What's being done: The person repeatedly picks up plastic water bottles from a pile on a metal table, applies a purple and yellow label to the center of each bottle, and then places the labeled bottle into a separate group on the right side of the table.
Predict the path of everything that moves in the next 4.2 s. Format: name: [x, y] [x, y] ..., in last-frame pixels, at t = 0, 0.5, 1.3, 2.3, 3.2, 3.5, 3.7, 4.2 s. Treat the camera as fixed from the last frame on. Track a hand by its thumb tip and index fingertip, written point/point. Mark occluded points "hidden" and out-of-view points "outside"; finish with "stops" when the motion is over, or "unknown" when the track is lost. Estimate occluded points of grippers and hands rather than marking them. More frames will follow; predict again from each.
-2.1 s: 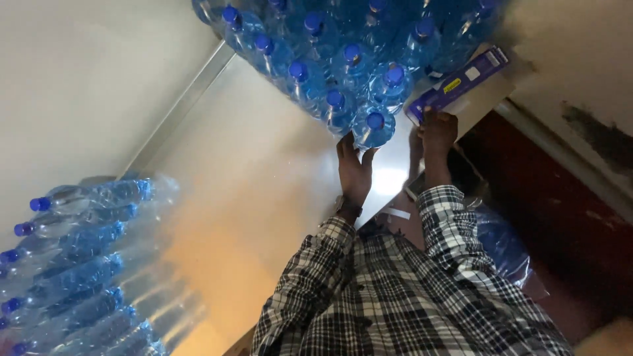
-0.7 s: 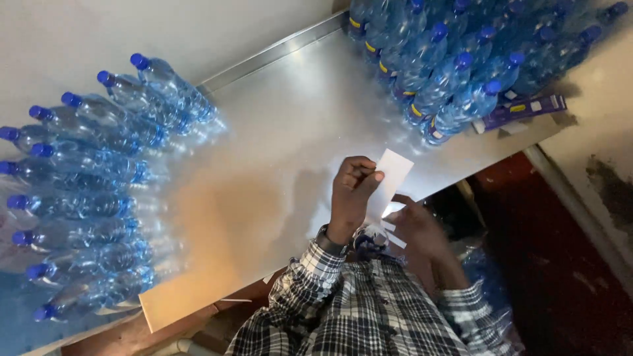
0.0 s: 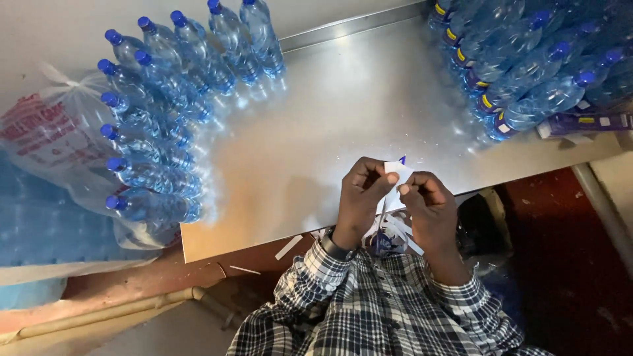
clear water bottle with blue cap: [153, 207] [153, 207] [153, 207] [153, 207] [265, 197] [344, 179] [348, 176] [341, 184]
purple and yellow label: [395, 184] [468, 187] [387, 193] [301, 163] [384, 209] [372, 187] [348, 185] [338, 215]
white backing paper strip: [393, 188] [369, 247] hidden hidden hidden hidden hidden hidden
left hand: [396, 176]/[388, 176] [365, 222]/[360, 215] [403, 189]/[413, 185] [330, 205]/[317, 198] [281, 203]/[266, 201] [351, 189]/[333, 185] [358, 200]/[330, 180] [328, 206]/[324, 211]
right hand: [404, 186]/[404, 190] [501, 195]/[503, 193] [431, 188]/[412, 187] [329, 195]/[338, 189] [422, 199]/[422, 201] [401, 183]/[401, 184] [380, 184]/[380, 186] [364, 204]/[365, 212]

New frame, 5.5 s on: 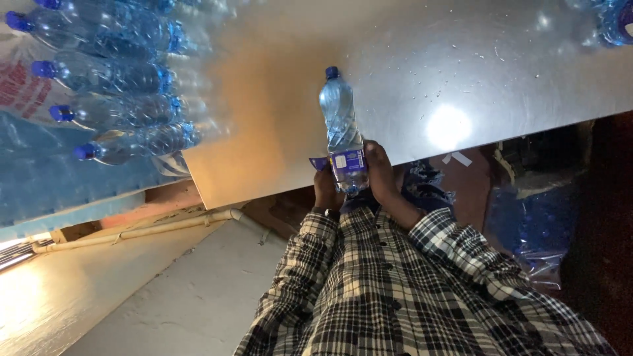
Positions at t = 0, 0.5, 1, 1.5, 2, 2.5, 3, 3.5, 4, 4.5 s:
clear water bottle with blue cap: [342, 131] [338, 135] [358, 133] [416, 123] [539, 108] [454, 113] [412, 78] outside stops
purple and yellow label: [344, 161] [337, 161] [360, 165] [398, 167] hidden hidden hidden hidden [594, 15] [594, 15]
purple and yellow label: hidden hidden hidden hidden hidden hidden outside outside [540, 166] [464, 191]
white backing paper strip: hidden hidden hidden hidden hidden hidden hidden hidden [540, 166] [464, 191]
left hand: [342, 160]/[340, 159] [316, 153]/[320, 157] [339, 158]/[340, 156] [429, 190]/[396, 126] [551, 135]/[511, 81] [460, 127]/[445, 105] [438, 93]/[397, 65] [456, 78]/[419, 37] [555, 83]/[565, 65] [488, 176]/[481, 152]
right hand: [364, 146]/[361, 142] [348, 162]/[348, 159] [367, 108]/[350, 112] [406, 133]/[423, 89] [506, 125]/[550, 80] [516, 80]/[486, 75] outside outside [572, 118]/[549, 113] [492, 178]/[489, 170]

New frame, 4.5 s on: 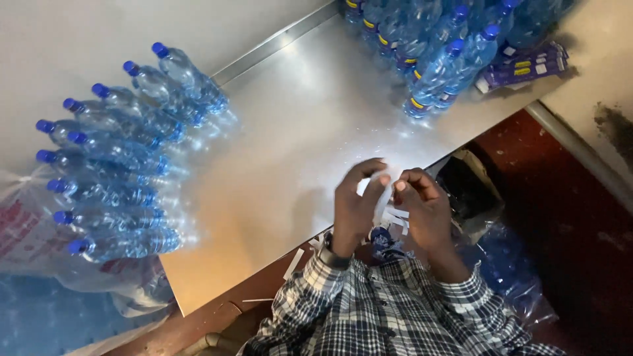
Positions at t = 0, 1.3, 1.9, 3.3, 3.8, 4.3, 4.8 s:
clear water bottle with blue cap: [126, 243] [126, 243] [126, 243] [151, 233] [287, 178] [297, 172] [297, 172]
purple and yellow label: [386, 198] [393, 207] [321, 200] [333, 170] [286, 175] [309, 196] [309, 200]
left hand: [389, 176]/[381, 166] [404, 204]/[401, 190] [304, 190]/[307, 184] [165, 220]/[139, 241] [306, 183]/[289, 179] [297, 201]/[294, 201] [291, 198]/[289, 202]
right hand: [399, 185]/[397, 183] [416, 200]/[410, 200] [401, 203]/[397, 205] [357, 164]/[357, 161] [310, 166]/[311, 166] [326, 180]/[328, 176] [331, 183]/[335, 185]

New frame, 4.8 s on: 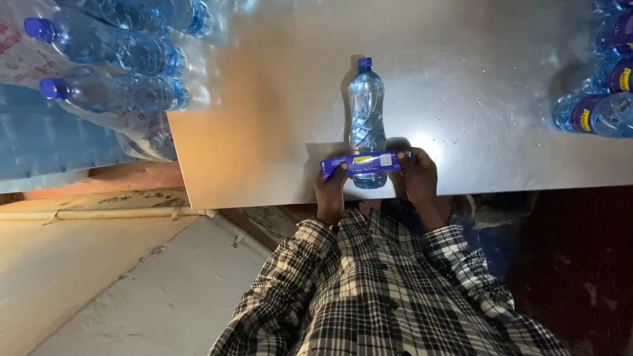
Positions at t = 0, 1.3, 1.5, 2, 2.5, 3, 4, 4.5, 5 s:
clear water bottle with blue cap: [367, 124] [342, 127] [343, 127] [393, 105] [465, 138] outside outside stops
purple and yellow label: [365, 163] [339, 149] [334, 146] [357, 131] hidden hidden outside stops
purple and yellow label: hidden hidden hidden hidden hidden hidden [597, 209] [526, 206] [481, 231]
white backing paper strip: hidden hidden hidden hidden hidden hidden hidden [526, 206] [481, 231]
left hand: [348, 159]/[344, 160] [334, 171]/[331, 157] [322, 154]/[322, 152] [348, 166]/[320, 132] [458, 172]/[453, 110] outside [618, 199]/[603, 197] [540, 213]/[533, 185] [479, 251]/[481, 227]
right hand: [398, 153]/[401, 154] [352, 117]/[356, 116] [331, 107]/[338, 110] [387, 101]/[389, 69] [430, 159]/[477, 108] [613, 172]/[606, 166] [575, 223]/[548, 222] [543, 211]/[530, 203] [472, 231]/[462, 232]

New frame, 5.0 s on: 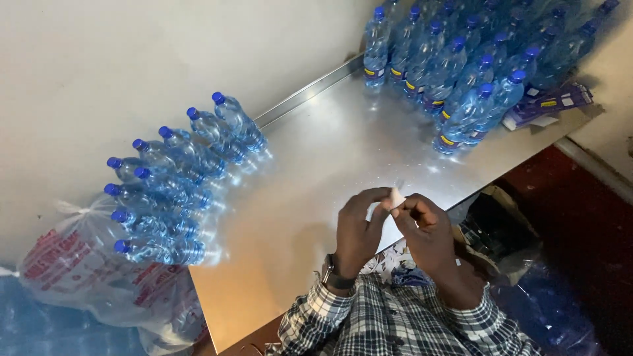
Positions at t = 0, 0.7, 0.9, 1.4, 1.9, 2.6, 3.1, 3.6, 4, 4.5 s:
purple and yellow label: [396, 200] [482, 219] [477, 225] [423, 223] [398, 225] [403, 194] [408, 184] [289, 199] [304, 203] [334, 220]
white backing paper strip: [396, 200] [390, 237] hidden hidden hidden hidden hidden hidden hidden hidden
left hand: [390, 202]/[389, 194] [379, 223]/[374, 228] [391, 243]/[384, 239] [426, 221]/[435, 211] [397, 210]/[405, 204] [402, 185]/[409, 182] [404, 175]/[408, 173] [270, 207]/[265, 203] [336, 227]/[313, 213] [188, 240]/[143, 264]
right hand: [400, 209]/[399, 215] [510, 231]/[520, 209] [511, 234]/[510, 225] [441, 224]/[431, 217] [429, 211]/[417, 210] [423, 189]/[423, 177] [419, 172]/[418, 168] [432, 279]/[424, 267] [332, 218]/[334, 212] [361, 209]/[366, 212]

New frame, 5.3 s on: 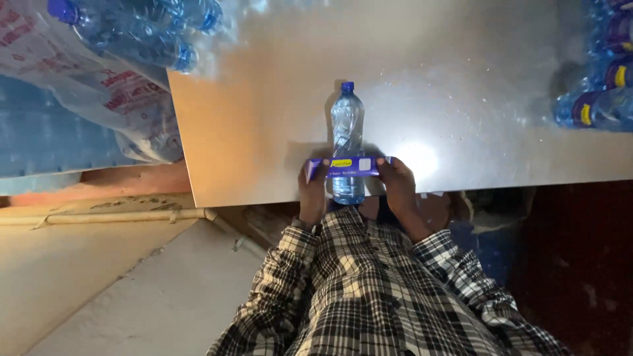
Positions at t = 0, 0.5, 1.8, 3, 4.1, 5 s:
clear water bottle with blue cap: [347, 142] [347, 142] [326, 150] [460, 146] outside outside
purple and yellow label: [344, 166] [338, 184] [324, 182] [413, 197] hidden outside
purple and yellow label: hidden hidden hidden hidden [580, 121] [518, 180]
left hand: [334, 157]/[334, 157] [329, 178]/[324, 179] [308, 176]/[313, 180] [435, 203]/[411, 142] outside [593, 157]/[606, 142]
right hand: [378, 158]/[376, 166] [375, 179]/[370, 193] [338, 198]/[328, 180] [463, 146]/[423, 112] [547, 132]/[539, 137] [491, 191]/[476, 183]

